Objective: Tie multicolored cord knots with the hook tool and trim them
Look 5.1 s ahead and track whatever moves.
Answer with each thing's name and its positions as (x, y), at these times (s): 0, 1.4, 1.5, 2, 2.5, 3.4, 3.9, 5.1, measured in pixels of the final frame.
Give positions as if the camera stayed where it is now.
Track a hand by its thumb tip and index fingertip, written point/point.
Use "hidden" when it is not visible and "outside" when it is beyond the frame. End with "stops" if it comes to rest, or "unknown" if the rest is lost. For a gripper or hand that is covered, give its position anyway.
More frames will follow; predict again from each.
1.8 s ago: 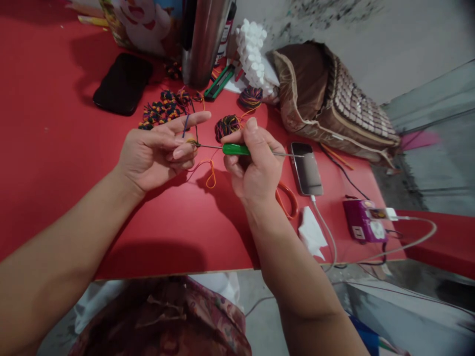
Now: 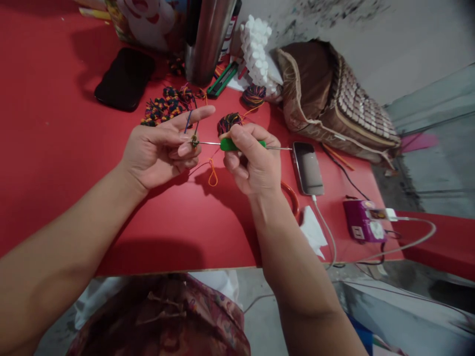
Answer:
green-handled hook tool: (242, 145) (230, 152) (231, 152) (235, 151) (233, 150) (237, 146) stops
multicolored working cord: (194, 141) (205, 139) (205, 139) (204, 140) (203, 141) (207, 140) (208, 142) (208, 134)
left hand: (188, 138)/(211, 111) (209, 144)/(211, 107) (209, 144)/(210, 105) (211, 148)/(210, 98) (211, 143)/(194, 125) (210, 142)/(204, 110) (212, 146)/(206, 88) (209, 142)/(213, 91)
right hand: (226, 110)/(225, 141) (209, 134)/(205, 130) (207, 136)/(203, 131) (208, 134)/(197, 129) (207, 136)/(196, 132) (212, 127)/(201, 126) (208, 128)/(198, 128) (218, 120)/(203, 124)

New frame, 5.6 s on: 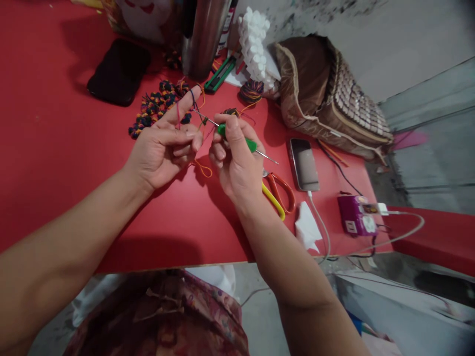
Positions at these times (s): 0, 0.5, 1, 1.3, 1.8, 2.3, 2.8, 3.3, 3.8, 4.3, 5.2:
green-handled hook tool: (237, 138) (230, 153) (233, 148) (234, 146) (239, 146) (247, 145) (247, 141) (239, 139) (241, 143) (239, 146) (243, 145)
multicolored working cord: (203, 123) (206, 132) (199, 120) (192, 117) (186, 119) (186, 126) (190, 129) (203, 128) (208, 134) stops
left hand: (199, 133)/(202, 89) (207, 139)/(204, 83) (188, 129)/(199, 82) (179, 120)/(195, 80) (164, 111)/(201, 103) (169, 116)/(200, 107) (171, 124)/(207, 104) (196, 139)/(207, 89) (201, 140)/(214, 99) (210, 120)/(210, 92) (210, 126)/(212, 97)
right hand: (232, 111)/(209, 117) (208, 126)/(204, 126) (216, 131)/(201, 121) (219, 126)/(208, 125) (222, 122)/(208, 126) (230, 123)/(212, 130) (240, 115)/(221, 131) (220, 115)/(213, 124) (203, 133)/(213, 129) (204, 137)/(210, 130) (208, 125)/(209, 125)

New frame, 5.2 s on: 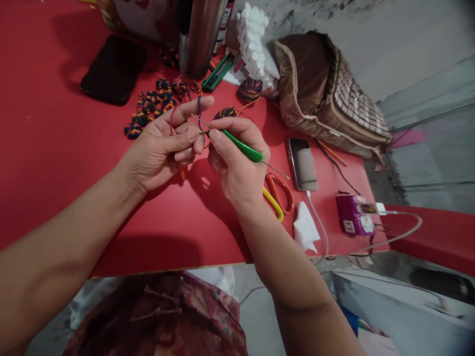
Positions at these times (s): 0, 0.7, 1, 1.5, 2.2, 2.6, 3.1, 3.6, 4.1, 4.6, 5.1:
green-handled hook tool: (240, 145) (256, 146) (259, 151) (228, 164) (229, 165) (238, 157) (225, 164) (227, 165) (256, 147) (248, 143) (249, 143)
multicolored working cord: (203, 133) (204, 144) (206, 140) (201, 129) (205, 131) (205, 133) (201, 133) (205, 136) (201, 137) stops
left hand: (207, 127)/(209, 96) (212, 134)/(215, 102) (213, 141)/(211, 103) (207, 134)/(194, 81) (214, 136)/(194, 65) (206, 134)/(192, 74) (205, 135)/(190, 81) (217, 141)/(197, 65) (197, 135)/(207, 99) (200, 137)/(204, 101) (198, 131)/(199, 98)
right hand: (204, 125)/(205, 125) (255, 97)/(225, 140) (250, 107)/(220, 140) (189, 139)/(189, 144) (200, 134)/(197, 145) (215, 120)/(209, 138) (185, 137)/(193, 138) (201, 132)/(202, 144) (269, 105)/(221, 139) (265, 79)/(225, 136) (258, 81)/(225, 138)

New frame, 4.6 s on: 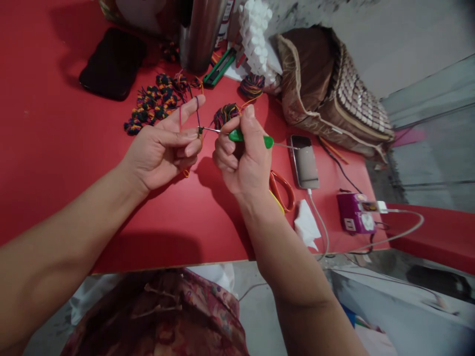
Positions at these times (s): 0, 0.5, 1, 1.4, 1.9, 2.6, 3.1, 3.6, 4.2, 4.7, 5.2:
green-handled hook tool: (250, 138) (252, 139) (250, 139) (250, 138) (236, 142) (237, 143) (233, 157) (218, 164) (220, 160) (227, 154) (227, 155)
multicolored working cord: (200, 131) (200, 133) (206, 137) (209, 130) (203, 134) (201, 138) (195, 130) (194, 128) (186, 121) (194, 129) (194, 134)
left hand: (201, 133)/(206, 96) (199, 127)/(201, 93) (209, 134)/(208, 93) (213, 135)/(208, 91) (207, 140)/(207, 82) (202, 144)/(206, 89) (204, 134)/(206, 74) (208, 128)/(196, 57) (193, 124)/(188, 65) (199, 124)/(206, 80) (201, 125)/(210, 93)
right hand: (270, 71)/(226, 132) (262, 73)/(227, 134) (263, 75)/(228, 134) (259, 77)/(228, 130) (240, 97)/(207, 131) (231, 87)/(207, 139) (216, 129)/(192, 137) (188, 140)/(184, 135) (198, 143)/(190, 126) (198, 132)/(195, 133) (194, 131)/(199, 139)

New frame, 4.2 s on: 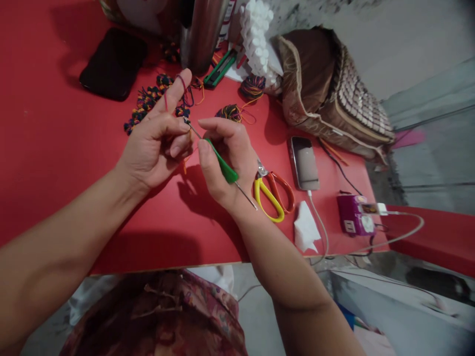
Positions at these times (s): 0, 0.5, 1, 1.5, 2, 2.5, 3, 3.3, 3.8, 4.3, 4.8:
green-handled hook tool: (220, 162) (227, 156) (227, 157) (224, 153) (218, 146) (203, 116) (217, 133) (218, 131) (218, 135) (224, 158) (210, 120)
multicolored working cord: (187, 123) (195, 131) (194, 135) (192, 135) (188, 132) (169, 114) (189, 127) (186, 124) (186, 127) (194, 141) (172, 115)
left hand: (193, 125)/(189, 67) (200, 125)/(207, 81) (202, 126)/(211, 95) (193, 126)/(203, 94) (193, 123)/(201, 93) (172, 104)/(160, 53) (200, 116)/(201, 89) (192, 116)/(199, 87) (189, 116)/(202, 86) (197, 129)/(211, 112) (173, 106)/(190, 72)
right hand: (198, 145)/(191, 128) (198, 134)/(196, 134) (194, 133)/(200, 141) (192, 131)/(200, 134) (188, 129)/(198, 133) (154, 144)/(165, 153) (161, 143)/(180, 153) (158, 146)/(179, 159) (165, 153)/(182, 160) (208, 121)/(209, 124) (154, 160)/(178, 174)

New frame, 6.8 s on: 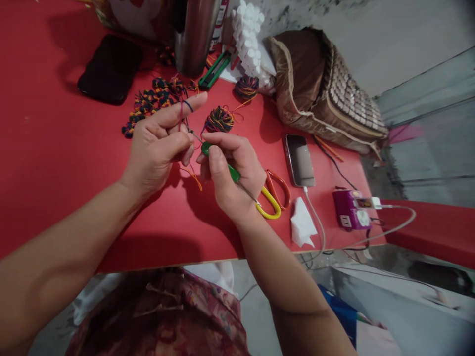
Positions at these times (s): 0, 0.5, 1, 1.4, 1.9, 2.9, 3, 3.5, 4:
green-handled hook tool: (223, 163) (208, 162) (215, 162) (213, 159) (220, 158) (214, 164) (216, 165) (218, 166) (233, 163)
multicolored working cord: (189, 133) (190, 130) (184, 133) (178, 133) (184, 132) (171, 129) (172, 129) (172, 133) (174, 142)
left hand: (201, 136)/(206, 106) (189, 127)/(194, 93) (184, 128)/(199, 100) (173, 124)/(195, 92) (178, 118)/(199, 99) (167, 118)/(189, 86) (166, 118)/(191, 89) (168, 109)/(190, 92) (173, 125)/(198, 110)
right hand: (201, 143)/(194, 142) (187, 157)/(186, 133) (198, 149)/(187, 139) (193, 155)/(189, 141) (201, 145)/(197, 137) (197, 157)/(186, 149) (197, 158)/(185, 147) (200, 160)/(186, 151) (210, 155)/(205, 150)

